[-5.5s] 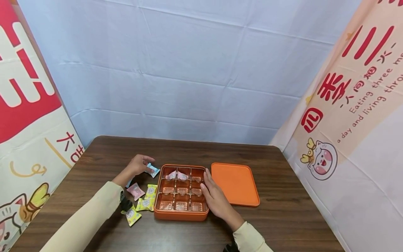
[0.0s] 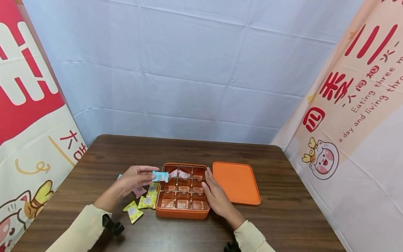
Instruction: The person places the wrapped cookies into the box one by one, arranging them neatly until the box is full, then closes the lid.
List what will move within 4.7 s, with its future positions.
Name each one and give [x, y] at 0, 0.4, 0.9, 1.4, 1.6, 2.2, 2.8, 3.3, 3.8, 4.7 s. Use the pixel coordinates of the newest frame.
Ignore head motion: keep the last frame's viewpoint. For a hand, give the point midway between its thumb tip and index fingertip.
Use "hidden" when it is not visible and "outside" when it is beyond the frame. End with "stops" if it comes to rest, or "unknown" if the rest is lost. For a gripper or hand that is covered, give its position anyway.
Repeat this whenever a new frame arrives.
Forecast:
blue wrapped cookie: [160, 176] [163, 178] [164, 180] [165, 181] [166, 181] [168, 181] [168, 184] [171, 185] stops
left hand: [161, 172] [163, 174] [166, 175] [168, 176] [169, 176] [170, 177] [171, 178] [170, 177] [160, 171] [148, 178]

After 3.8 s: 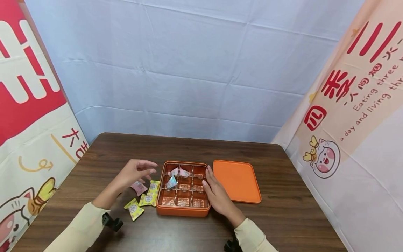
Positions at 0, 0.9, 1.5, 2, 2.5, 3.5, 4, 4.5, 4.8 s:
left hand: [161, 169] [149, 176] [147, 181] [148, 183] [146, 182] [146, 183] [143, 183] stops

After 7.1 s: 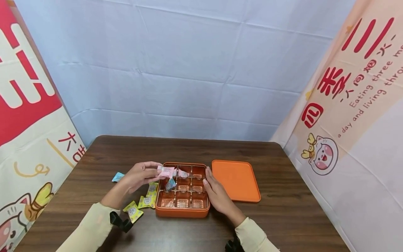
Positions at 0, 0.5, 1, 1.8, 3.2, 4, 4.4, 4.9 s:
pink wrapped cookie: [166, 172] [172, 170] [178, 170] [183, 168] [191, 170] stops
left hand: [166, 169] [173, 167] [179, 165] [185, 164] [193, 166] stops

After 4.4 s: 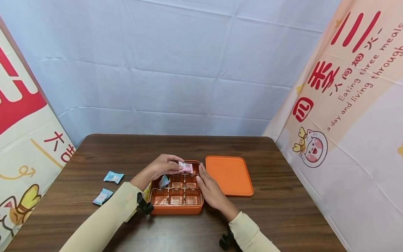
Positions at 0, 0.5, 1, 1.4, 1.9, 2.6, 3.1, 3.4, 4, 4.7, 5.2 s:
left hand: [187, 164] [187, 165] [188, 166] [188, 166] [186, 164] [175, 159] [168, 159] [164, 157] [159, 158] [158, 166] [155, 175]

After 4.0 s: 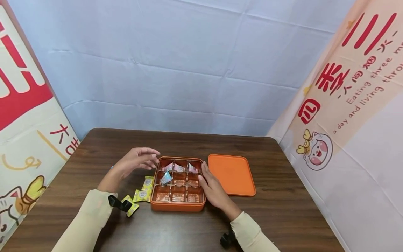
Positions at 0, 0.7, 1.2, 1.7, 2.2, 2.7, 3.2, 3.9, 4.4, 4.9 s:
left hand: [162, 155] [160, 163] [158, 172] [158, 178] [158, 181] [157, 183] [158, 180] [156, 178] [156, 178] [153, 172]

